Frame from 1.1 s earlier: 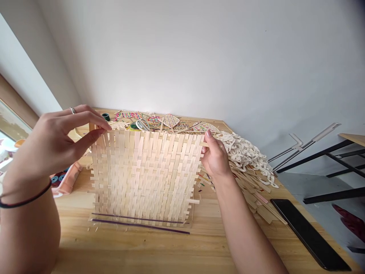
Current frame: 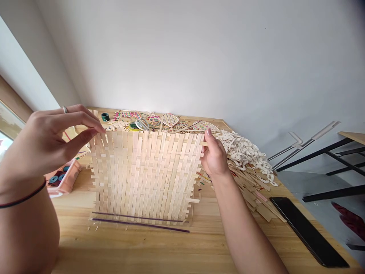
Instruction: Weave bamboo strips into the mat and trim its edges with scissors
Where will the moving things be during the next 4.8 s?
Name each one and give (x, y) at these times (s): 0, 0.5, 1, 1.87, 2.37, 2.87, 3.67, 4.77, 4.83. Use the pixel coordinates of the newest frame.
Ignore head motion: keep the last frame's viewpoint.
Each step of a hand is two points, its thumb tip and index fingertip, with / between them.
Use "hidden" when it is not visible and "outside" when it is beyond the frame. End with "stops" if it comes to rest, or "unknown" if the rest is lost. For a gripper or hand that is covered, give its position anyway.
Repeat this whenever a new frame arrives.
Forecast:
left hand: (97, 127)/(103, 133) (95, 130)/(100, 132) (95, 130)/(101, 133) (95, 128)/(100, 132) (95, 129)/(100, 131) (101, 133)/(105, 130) (105, 134)/(111, 132) (102, 133)/(112, 131) (102, 133)/(111, 131)
right hand: (208, 128)/(202, 148) (209, 128)/(200, 147) (209, 128)/(197, 143) (215, 125)/(194, 139) (215, 125)/(192, 139) unknown

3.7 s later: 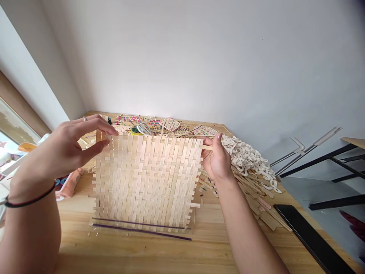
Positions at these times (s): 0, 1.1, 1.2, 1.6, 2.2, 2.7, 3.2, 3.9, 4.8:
left hand: (110, 139)/(115, 137) (107, 138)/(116, 136) (107, 137)/(116, 136) (107, 137)/(116, 135) (105, 133)/(113, 133) (107, 136)/(110, 142) (108, 138)/(111, 139) (105, 135)/(110, 138) (102, 135)/(103, 123)
right hand: (221, 131)/(192, 141) (220, 130)/(192, 142) (220, 130)/(192, 143) (219, 131)/(190, 141) (214, 131)/(185, 138) (216, 131)/(188, 141) stops

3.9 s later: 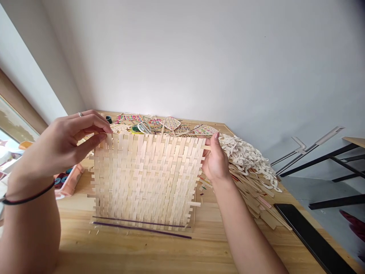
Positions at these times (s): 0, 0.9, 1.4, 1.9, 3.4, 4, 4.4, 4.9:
left hand: (104, 134)/(110, 137) (102, 134)/(102, 121) (96, 132)/(93, 122) (91, 128)/(87, 123) unknown

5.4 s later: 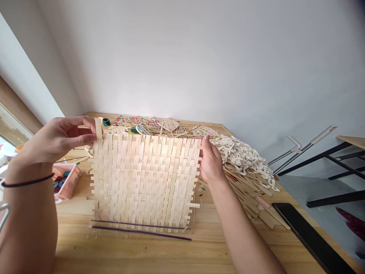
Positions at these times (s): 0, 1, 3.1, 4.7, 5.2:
woven bamboo mat: (145, 183) (145, 182) (144, 188) stops
left hand: (99, 138)/(97, 138) (122, 139)/(115, 140) (128, 149)/(122, 149) stops
right hand: (206, 134)/(191, 142) (184, 142)/(184, 149) (176, 153)/(179, 159) stops

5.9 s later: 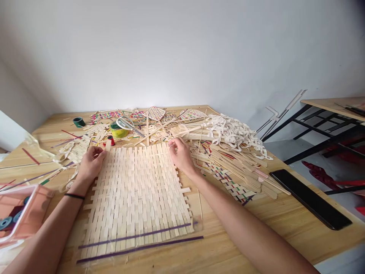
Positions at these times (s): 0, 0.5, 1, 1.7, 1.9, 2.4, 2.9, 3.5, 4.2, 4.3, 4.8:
right hand: (172, 147)/(170, 147) (143, 158)/(139, 157) (142, 156)/(137, 155) (141, 156)/(138, 157) (142, 156)/(139, 157) (143, 156)/(139, 155) (150, 154)/(145, 155) (149, 154)/(145, 154) (144, 158)/(139, 156) (144, 158)/(139, 156) (149, 150)/(143, 150)

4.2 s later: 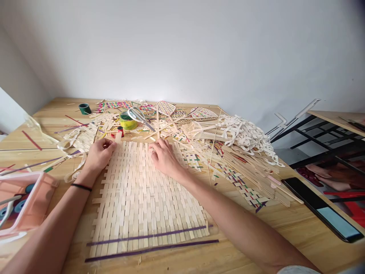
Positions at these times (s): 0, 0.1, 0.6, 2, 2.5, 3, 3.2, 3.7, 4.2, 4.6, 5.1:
right hand: (154, 153)/(148, 151) (154, 153)/(148, 151) (160, 145)/(154, 144) (176, 149)/(173, 151) (175, 150)/(172, 151) (175, 151)/(173, 151) (175, 151)/(172, 151) (175, 150)/(173, 152) (177, 150)/(173, 152) (168, 152)/(163, 151) (154, 153)/(153, 151)

